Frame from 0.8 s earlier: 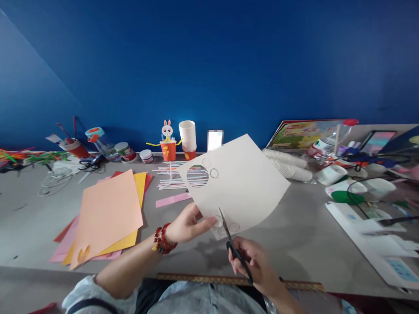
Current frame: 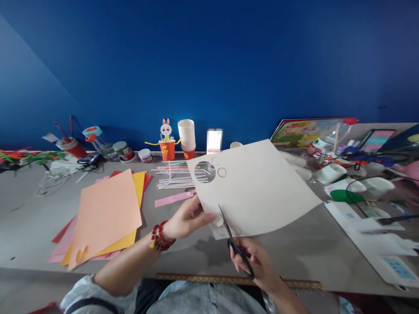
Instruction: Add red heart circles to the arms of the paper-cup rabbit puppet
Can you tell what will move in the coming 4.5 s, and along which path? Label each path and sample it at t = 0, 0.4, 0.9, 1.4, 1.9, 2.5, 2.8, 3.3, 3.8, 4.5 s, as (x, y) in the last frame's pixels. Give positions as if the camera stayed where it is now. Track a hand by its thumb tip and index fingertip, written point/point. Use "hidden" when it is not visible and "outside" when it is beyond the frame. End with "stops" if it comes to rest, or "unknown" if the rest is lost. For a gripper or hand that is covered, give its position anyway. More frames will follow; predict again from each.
white paper sheet with drawn circles: (250, 188) (257, 195) (263, 203) (270, 205) (255, 219) (256, 208) (256, 207) (257, 207) (275, 204) (273, 203)
black-handled scissors: (234, 242) (235, 244) (235, 244) (235, 239) (232, 246) (229, 255) (219, 247) (225, 242) (227, 243) (228, 241)
left hand: (214, 217)/(219, 201) (216, 215)/(221, 196) (219, 214)/(223, 201) (218, 206)/(218, 210) (221, 209)/(214, 218) (221, 223)/(216, 229) (211, 217)/(210, 224) stops

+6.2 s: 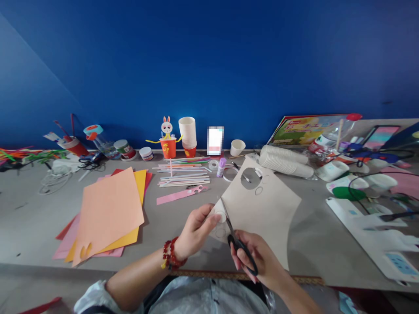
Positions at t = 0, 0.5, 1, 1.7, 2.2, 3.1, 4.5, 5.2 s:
white paper sheet with drawn circles: (261, 212) (264, 213) (261, 212) (259, 221) (253, 223) (251, 223) (246, 231) (244, 229)
black-handled scissors: (233, 235) (236, 235) (237, 233) (234, 230) (235, 228) (233, 221) (240, 218) (235, 212)
left hand: (219, 215)/(220, 223) (222, 215)/(217, 226) (220, 213)/(216, 224) (217, 211)/(216, 214) (219, 210)/(216, 215) (219, 209)/(218, 206) (218, 201)/(213, 215) (217, 191)/(219, 194)
right hand: (235, 247)/(234, 255) (238, 249)/(236, 252) (239, 247)/(240, 252) (233, 240)/(235, 249) (235, 239)/(239, 246) (228, 231)/(237, 240) (241, 230)/(246, 234) (230, 222)/(241, 228)

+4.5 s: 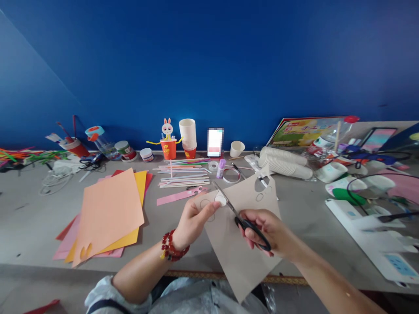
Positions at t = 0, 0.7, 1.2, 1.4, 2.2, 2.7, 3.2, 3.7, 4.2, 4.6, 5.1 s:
white paper sheet with drawn circles: (245, 231) (243, 229) (235, 232) (235, 231) (235, 231) (235, 232) (235, 227) (234, 223) (227, 221) (231, 221) (226, 220)
black-handled scissors: (240, 218) (234, 213) (233, 204) (233, 204) (236, 205) (239, 203) (232, 202) (233, 202) (227, 200) (225, 201) (233, 198)
left hand: (218, 201)/(213, 215) (216, 191)/(218, 195) (213, 186)/(210, 197) (215, 187)/(206, 199) (217, 188)/(212, 198) (217, 188)/(217, 195) (215, 190)/(212, 196) (213, 184)/(214, 183) (203, 184)/(196, 177) (212, 184)/(212, 185) (211, 181)/(210, 183)
right hand: (240, 230)/(245, 234) (229, 221)/(240, 228) (229, 214)/(235, 221) (231, 215)/(238, 220) (237, 214)/(242, 220) (237, 213)/(247, 218) (228, 211)/(236, 219) (241, 212)/(234, 219) (236, 209)/(226, 219) (228, 210)/(225, 217) (228, 208)/(240, 213)

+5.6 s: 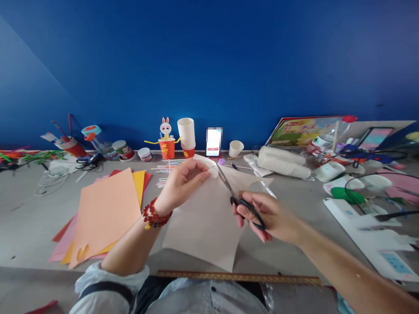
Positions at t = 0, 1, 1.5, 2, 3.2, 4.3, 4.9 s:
black-handled scissors: (236, 198) (226, 192) (226, 191) (228, 191) (234, 188) stops
right hand: (234, 206)/(240, 214) (223, 197)/(228, 204) (224, 198)/(231, 205) (226, 198)/(234, 204) (231, 198)/(242, 201) (231, 197)/(244, 200) (233, 197)/(246, 199)

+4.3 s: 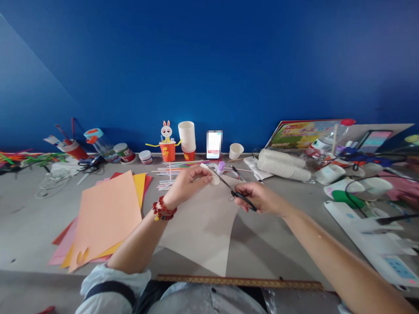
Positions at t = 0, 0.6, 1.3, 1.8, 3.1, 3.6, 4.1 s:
black-handled scissors: (234, 190) (234, 190) (235, 188) (235, 188) (235, 192) (235, 191) (247, 188)
left hand: (212, 177)/(214, 179) (212, 175)/(213, 179) (211, 175)/(211, 178) (211, 175)/(210, 180) (210, 177)/(210, 181) (209, 177)/(209, 182) (200, 175)/(201, 180)
right hand: (231, 200)/(243, 203) (233, 200)/(246, 203) (232, 197)/(248, 198) (233, 198)/(249, 196) (231, 202)/(248, 202) (231, 200)/(248, 199) (242, 200)/(243, 198)

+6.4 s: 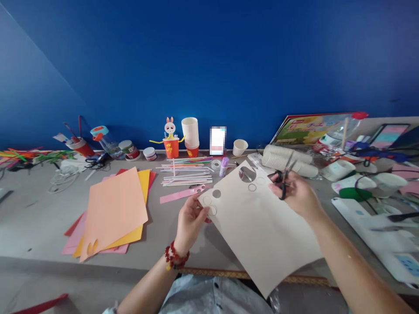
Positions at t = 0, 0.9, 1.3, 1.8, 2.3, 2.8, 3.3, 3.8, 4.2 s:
white paper sheet with drawn circles: (262, 223) (266, 249) (286, 223) (247, 171) (263, 174) (249, 162) (270, 158) (264, 162) (242, 163)
black-handled scissors: (285, 176) (222, 257) (312, 255) (230, 253) (233, 240) (256, 223) (251, 221) stops
left hand: (209, 205)/(203, 194) (222, 234)/(220, 228) (221, 226)/(220, 223) (205, 206)/(202, 205) (207, 207)/(204, 205) (211, 212)/(204, 206) (217, 214)/(208, 213) (218, 212)/(209, 212) (215, 209)/(206, 209)
right hand: (268, 184)/(273, 179) (234, 256)/(221, 244) (274, 253)/(271, 242) (222, 266)/(228, 269) (221, 243)/(224, 243) (232, 218)/(235, 212) (228, 214)/(234, 222) (227, 214)/(234, 219) (231, 225)/(231, 221)

